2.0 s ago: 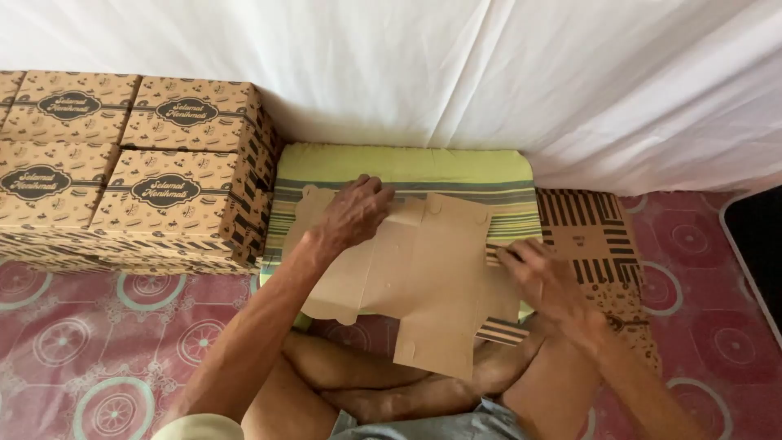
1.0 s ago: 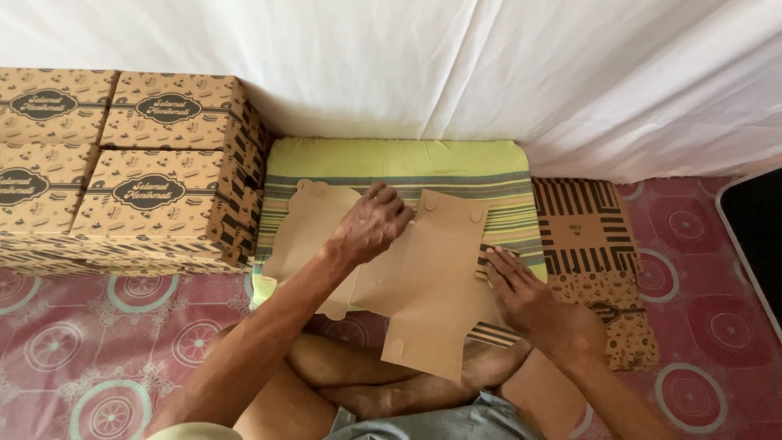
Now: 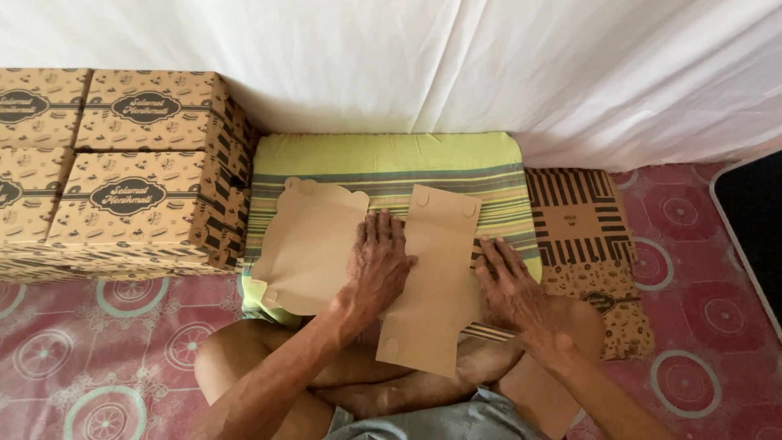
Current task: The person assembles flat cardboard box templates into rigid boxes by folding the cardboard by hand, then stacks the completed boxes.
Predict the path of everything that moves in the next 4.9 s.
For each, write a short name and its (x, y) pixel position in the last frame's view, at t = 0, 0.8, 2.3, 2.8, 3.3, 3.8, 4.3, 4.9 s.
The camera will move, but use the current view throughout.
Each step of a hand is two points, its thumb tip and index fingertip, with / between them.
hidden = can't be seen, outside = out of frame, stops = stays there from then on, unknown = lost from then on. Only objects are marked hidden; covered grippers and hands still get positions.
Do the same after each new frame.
brown cardboard box template: (389, 262) (390, 261) (385, 262) (389, 261) (385, 264) (383, 258) (392, 258) (384, 234)
left hand: (414, 259)/(395, 214) (401, 258)/(401, 218) (303, 177)/(292, 188) (311, 206)/(299, 189) (305, 220)/(299, 194) (322, 336)/(333, 335) (370, 320)/(375, 311) (299, 292)/(287, 274)
right hand: (484, 281)/(478, 257) (485, 282)/(477, 258) (487, 275)/(479, 255) (487, 279)/(481, 257) (501, 281)/(501, 252) (504, 342)/(509, 312) (504, 352)/(513, 353) (421, 387)/(417, 372)

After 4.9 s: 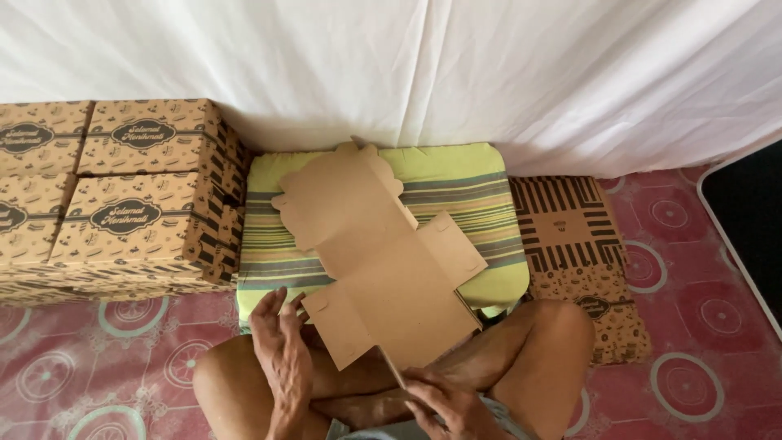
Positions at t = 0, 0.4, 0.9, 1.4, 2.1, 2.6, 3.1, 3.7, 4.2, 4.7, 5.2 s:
brown cardboard box template: (373, 251) (379, 248) (369, 259) (367, 259) (367, 252) (375, 248) (374, 253) (374, 256) (379, 266) (389, 267) (376, 246)
left hand: (290, 311)/(279, 294) (356, 368)/(374, 363) (363, 355)/(385, 377) (343, 351)/(360, 384) (345, 363)/(363, 388) (288, 355)/(306, 366) (311, 249)/(311, 253) (330, 265)/(323, 272) (325, 265)/(324, 292) (332, 295)/(314, 329) (297, 232)/(308, 251)
right hand: (415, 401)/(410, 385) (516, 314)/(500, 312) (457, 348)/(443, 345) (442, 337)/(454, 360) (435, 331)/(441, 360) (474, 334)/(464, 344) (429, 227)/(429, 229) (411, 238)/(421, 232) (427, 267)/(438, 272) (445, 276)/(455, 285) (448, 288)/(452, 291)

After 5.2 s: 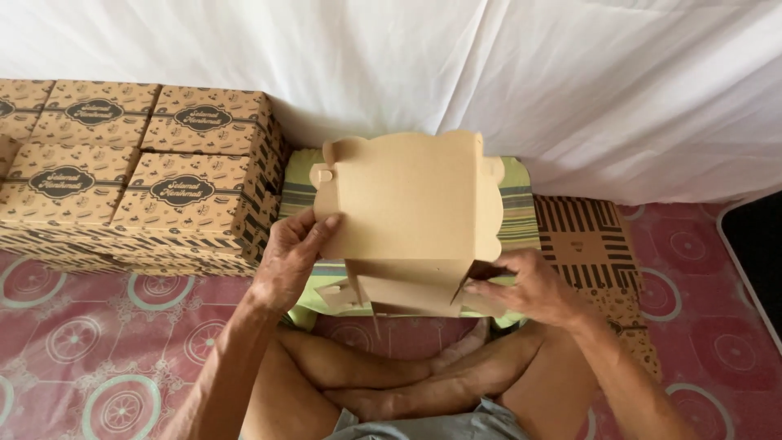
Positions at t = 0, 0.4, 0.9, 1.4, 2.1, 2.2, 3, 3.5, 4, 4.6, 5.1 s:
brown cardboard box template: (407, 238) (411, 228) (421, 231) (417, 233) (420, 234) (421, 234) (424, 239) (424, 239) (421, 247) (421, 240) (423, 237)
left hand: (342, 214)/(348, 233) (342, 194)/(353, 205) (315, 162)/(346, 161) (353, 148)/(358, 167) (351, 139)/(354, 162) (358, 138)/(363, 166) (307, 223)/(307, 222) (319, 329)/(325, 326) (355, 355)/(357, 343) (376, 326)/(369, 312) (373, 316)/(365, 306)
right hand: (470, 284)/(474, 288) (535, 129)/(496, 122) (507, 143)/(507, 159) (505, 144)/(499, 158) (502, 137)/(500, 161) (503, 134)/(501, 159) (483, 151)/(493, 139) (483, 360)/(508, 322) (475, 361)/(478, 368) (478, 301)/(487, 288) (462, 325)/(467, 308)

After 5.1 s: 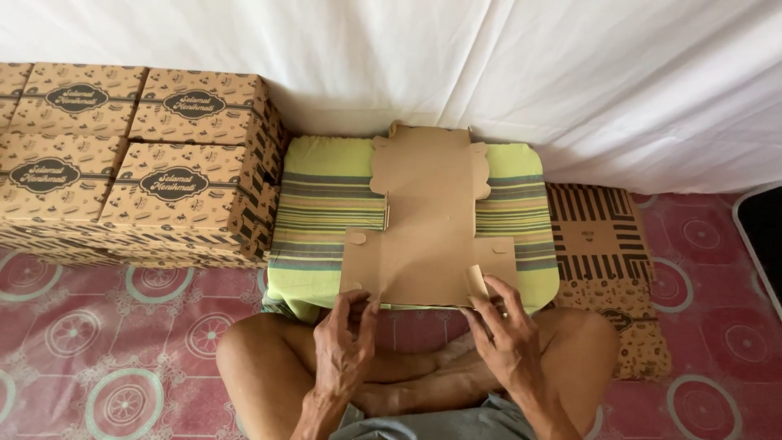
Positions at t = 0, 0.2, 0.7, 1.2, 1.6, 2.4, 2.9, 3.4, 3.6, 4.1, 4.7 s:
brown cardboard box template: (429, 225) (440, 220) (446, 224) (447, 223) (450, 225) (453, 225) (450, 224) (450, 222) (449, 222) (449, 222) (442, 221)
left hand: (377, 309)/(369, 298) (336, 292)/(334, 289) (377, 291)/(379, 296) (388, 293)/(399, 297) (391, 297)/(398, 298) (407, 294)/(409, 298) (409, 295)/(409, 302) (406, 292)/(404, 301) (408, 292)/(412, 301) (410, 291)/(410, 295) (397, 298)/(389, 303)
right hand: (469, 314)/(474, 298) (489, 298)/(490, 286) (450, 311)/(448, 303) (407, 314)/(418, 304) (418, 306)/(420, 298) (423, 293)/(425, 297) (424, 293)/(426, 295) (419, 294)/(423, 294) (419, 292)/(425, 295) (415, 283)/(411, 282) (411, 291)/(408, 286)

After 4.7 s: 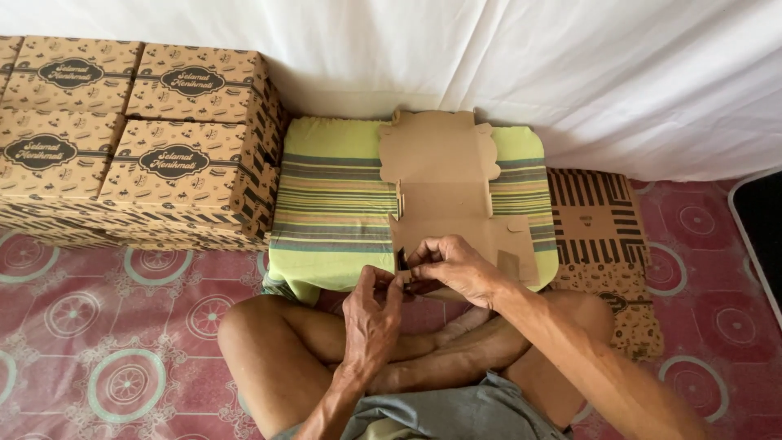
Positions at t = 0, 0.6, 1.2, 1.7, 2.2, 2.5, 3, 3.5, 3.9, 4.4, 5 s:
brown cardboard box template: (446, 207) (449, 206) (452, 204) (453, 207) (455, 206) (455, 208) (456, 206) (421, 202) (425, 205) stops
left hand: (401, 281)/(392, 286) (410, 277)/(394, 279) (406, 277)/(395, 280) (402, 275)/(395, 276) (401, 274)/(394, 274) (403, 274)/(387, 279) (396, 271)/(391, 276) (342, 241)/(338, 251) (349, 228)/(336, 239) (452, 285)/(441, 288) (445, 279)/(435, 288)
right hand: (414, 275)/(411, 270) (413, 271)/(408, 267) (408, 275)/(408, 273) (408, 277)/(406, 277) (408, 276)/(403, 271) (410, 274)/(403, 272) (408, 270)/(399, 268) (518, 252)/(520, 244) (474, 298)/(471, 291) (476, 298)/(473, 297) (466, 288)/(463, 293)

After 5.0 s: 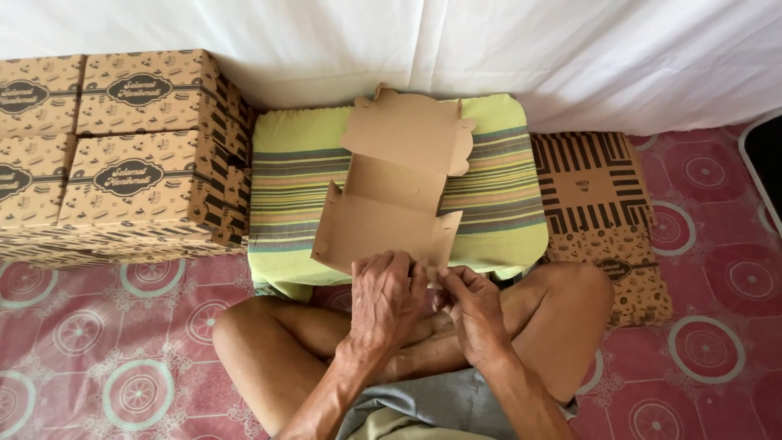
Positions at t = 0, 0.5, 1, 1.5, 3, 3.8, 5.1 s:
left hand: (419, 269)/(410, 279) (421, 261)/(411, 275) (423, 269)/(417, 277) (413, 267)/(409, 277) (430, 270)/(425, 272) (455, 265)/(449, 265) (367, 259)/(337, 283)
right hand: (446, 274)/(443, 279) (445, 269)/(446, 280) (442, 273)/(436, 280) (440, 277)/(438, 277) (457, 279)/(460, 277) (475, 274)/(477, 269) (460, 255)/(479, 279)

